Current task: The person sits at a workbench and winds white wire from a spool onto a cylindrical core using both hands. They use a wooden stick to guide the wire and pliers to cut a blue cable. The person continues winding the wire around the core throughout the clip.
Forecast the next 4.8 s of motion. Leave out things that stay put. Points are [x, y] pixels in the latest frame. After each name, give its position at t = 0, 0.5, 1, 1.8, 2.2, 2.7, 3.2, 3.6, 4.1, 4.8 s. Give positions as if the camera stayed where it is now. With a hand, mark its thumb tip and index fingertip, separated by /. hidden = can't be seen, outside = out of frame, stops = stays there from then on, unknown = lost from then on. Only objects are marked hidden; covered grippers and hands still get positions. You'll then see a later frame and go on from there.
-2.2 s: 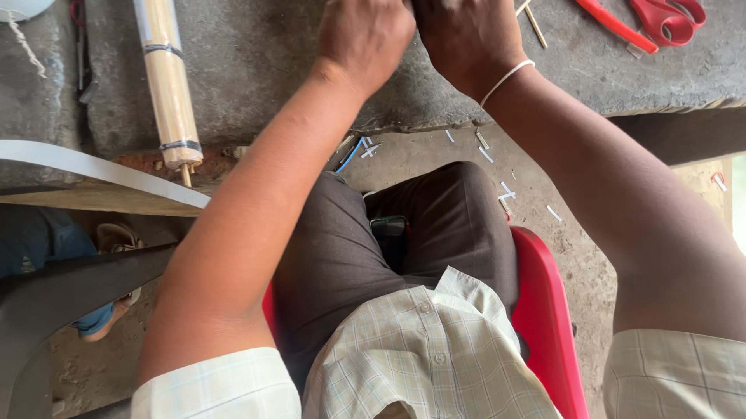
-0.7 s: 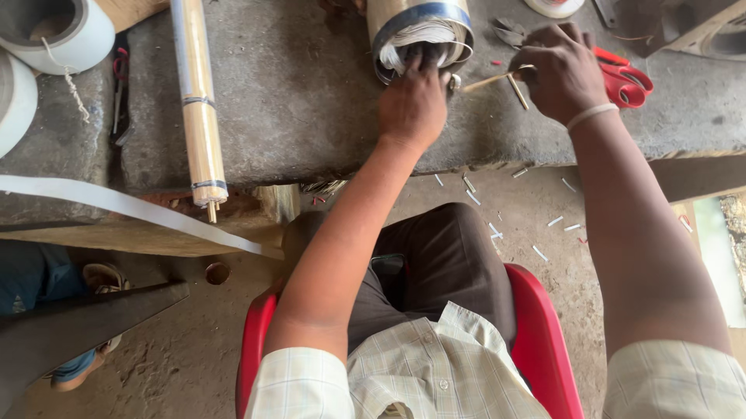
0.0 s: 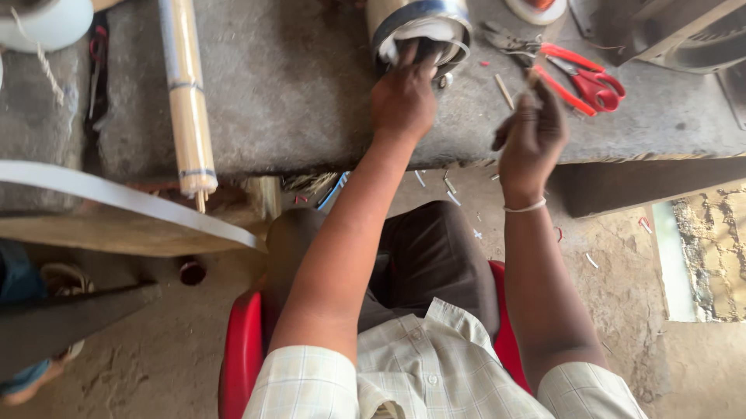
metal cylindrical stator with white windings: [420, 28] [424, 43] [426, 37] [422, 10] [417, 1] [417, 1] [423, 6] [434, 14] [436, 18] [449, 26]
thin wooden guide stick: [532, 81] [471, 81] [510, 91] outside outside outside outside [525, 28] [477, 84] [466, 71]
left hand: [426, 75]/[433, 47] [420, 81]/[437, 42] [444, 72]/[435, 42] [453, 72]/[451, 46] [457, 71]/[459, 46] [452, 64]/[444, 39] [448, 70]/[421, 40] [449, 68]/[437, 58] [450, 67]/[439, 59] [450, 63]/[451, 61]
right hand: [534, 99]/[541, 74] [472, 128]/[475, 94] [495, 119]/[501, 90] [464, 34]/[483, 35] [463, 31]/[481, 36] [459, 23]/[485, 31] [474, 29]/[491, 37] [512, 74]/[509, 54] [482, 120]/[484, 81] [471, 77]/[463, 47]

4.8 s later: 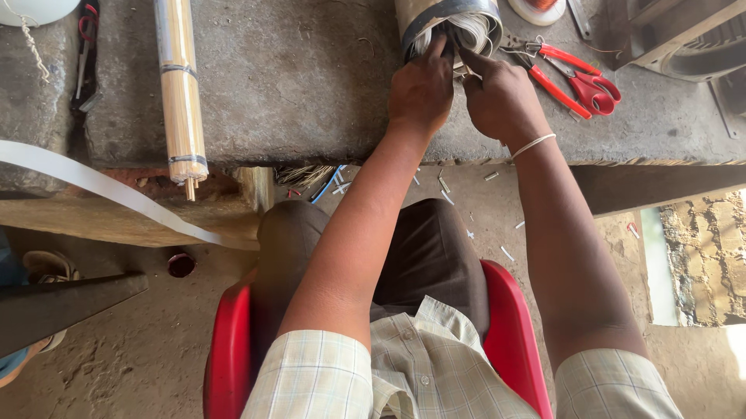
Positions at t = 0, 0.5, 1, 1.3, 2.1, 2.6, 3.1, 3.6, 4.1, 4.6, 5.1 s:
metal cylindrical stator with white windings: [449, 23] [448, 26] [448, 31] [444, 34] [444, 41] [447, 11] [444, 9] [438, 10] [381, 16] [365, 8] [369, 19]
thin wooden guide stick: [464, 70] [458, 70] [457, 73] [457, 74] hidden hidden hidden hidden [455, 80] [400, 77] [408, 92]
left hand: [448, 61]/[450, 59] [449, 69]/[446, 57] [442, 70]/[444, 51] [444, 58]/[445, 43] [443, 56]/[447, 43] [436, 33]/outside [432, 37]/outside [413, 38]/outside [368, 38]/outside [351, 41]/outside [353, 42]/outside
right hand: [469, 76]/[462, 45] [464, 82]/[457, 49] [461, 81]/[457, 43] [460, 93]/[459, 59] [458, 70]/[453, 35] [450, 65]/[449, 37] [433, 37]/[433, 38] [462, 112]/[468, 82] [468, 111]/[465, 92] [423, 102]/[411, 82] [402, 92]/[401, 58]

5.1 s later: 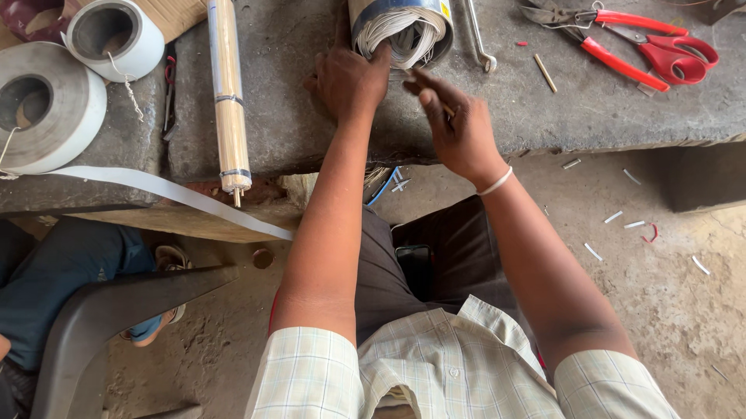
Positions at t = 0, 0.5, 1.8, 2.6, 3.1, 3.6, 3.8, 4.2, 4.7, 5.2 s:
metal cylindrical stator with white windings: [400, 23] [396, 22] [396, 25] [395, 20] [390, 21] [393, 15] [389, 14] stops
thin wooden guide stick: [429, 93] [410, 68] hidden hidden [368, 117] [367, 112] [365, 116] [363, 117] [361, 118] [402, 54]
left hand: [386, 48]/[345, 13] [387, 42]/[340, 4] [382, 46]/[340, 6] [381, 47]/[338, 7] [380, 49]/[336, 5] [386, 45]/outside [384, 43]/outside [386, 44]/[337, 1] [389, 42]/[338, 5] [383, 41]/[338, 16]
right hand: [421, 94]/[420, 60] [409, 76]/[416, 36] [398, 90]/[399, 57] [396, 105]/[392, 73] [394, 117]/[381, 105] [387, 117]/[379, 106] [389, 112]/[385, 100] [375, 107]/[373, 95] [375, 105]/[370, 92] [410, 71]/[412, 56]

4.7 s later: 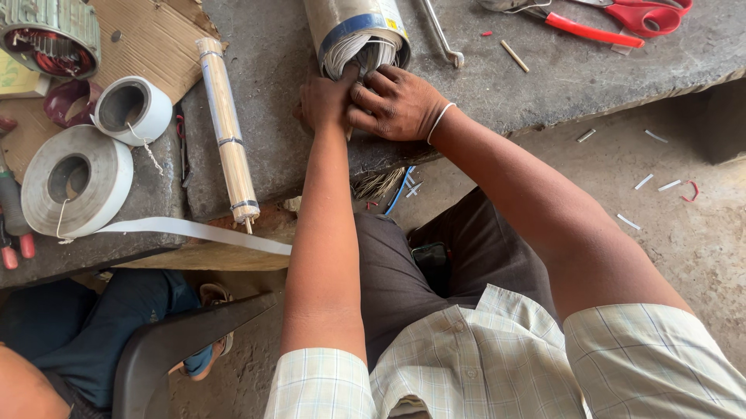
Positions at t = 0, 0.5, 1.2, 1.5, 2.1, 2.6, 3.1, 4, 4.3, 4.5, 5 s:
metal cylindrical stator with white windings: [357, 33] [357, 34] [359, 35] [358, 37] [363, 52] [361, 70] [349, 75] [353, 67] [364, 61] [379, 49] [382, 21]
thin wooden guide stick: [350, 132] [375, 68] hidden hidden hidden hidden hidden hidden hidden hidden [505, 43]
left hand: [364, 59]/[314, 36] [359, 58]/[316, 46] [357, 55]/[313, 34] [357, 55]/[308, 32] [346, 70]/[308, 28] [347, 70]/[316, 40] [343, 72]/[317, 43] [347, 69]/[331, 47] [349, 69]/[328, 39] [353, 70]/[332, 34] [384, 82]/[380, 55]
right hand: [361, 117]/[353, 107] [385, 80]/[384, 67] [375, 92]/[366, 64] [374, 88]/[366, 70] [361, 98]/[356, 77] [360, 94]/[357, 65] [353, 89]/[354, 66] [370, 62]/[371, 60] [379, 49]/[383, 50] [359, 69]/[368, 71] [421, 76]/[420, 62]

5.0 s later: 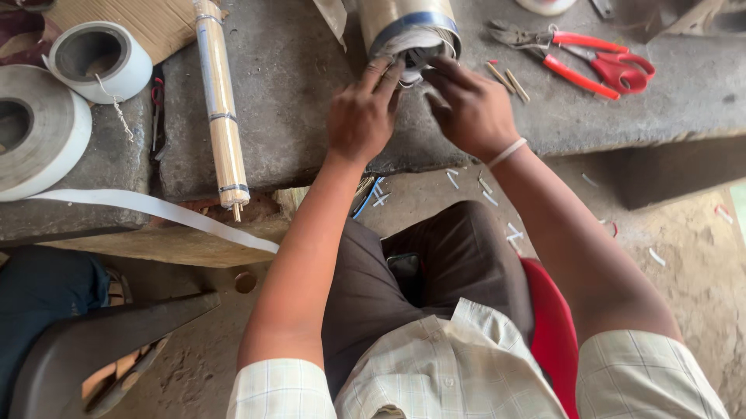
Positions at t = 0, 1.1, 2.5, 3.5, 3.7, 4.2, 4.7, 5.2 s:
metal cylindrical stator with white windings: [408, 30] outside [421, 17] [413, 11] [413, 14] [410, 16] [424, 25] [416, 18]
left hand: [395, 89]/[397, 63] [412, 72]/[412, 72] [414, 65]/[374, 46] [412, 90]/[402, 77] [413, 91]/[404, 75] [421, 82]/[414, 74] [414, 55]/[418, 9] [413, 33]/outside
right hand: [437, 90]/[438, 77] [427, 89]/[432, 80] [429, 53]/[452, 40] [433, 61]/[453, 35] [432, 66]/[449, 38] [433, 64]/[451, 39] [430, 55]/[450, 38] [441, 46]/[459, 2]

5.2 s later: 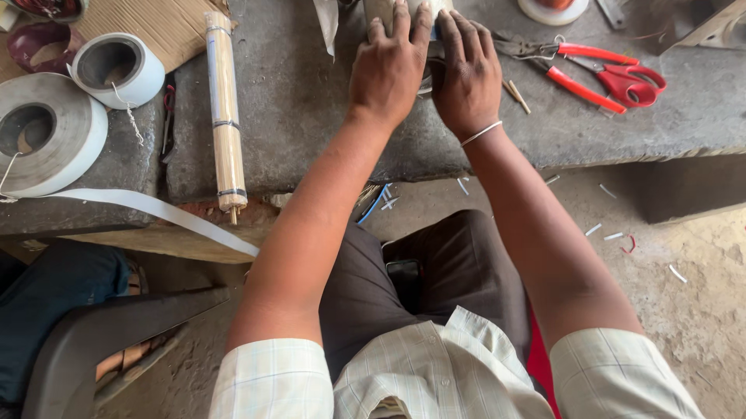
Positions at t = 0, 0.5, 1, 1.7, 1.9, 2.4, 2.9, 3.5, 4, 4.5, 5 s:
left hand: [409, 44]/[420, 1] [427, 55]/[425, 7] [440, 43]/[422, 11] [447, 75]/[434, 69] [442, 79]/[430, 80] [435, 80]/[434, 78] [414, 93]/[412, 99] [402, 72]/[363, 49] [402, 69]/[368, 43] [413, 55]/[423, 7] [405, 46]/[422, 10]
right hand: [436, 57]/[451, 15] [450, 72]/[460, 29] [455, 50]/[461, 26] [455, 52]/[461, 20] [454, 69]/[461, 22] [451, 78]/[461, 18] [453, 74]/[461, 18] [421, 70]/[444, 55] [419, 63]/[441, 52] [422, 64]/[465, 18] [432, 48]/[445, 17]

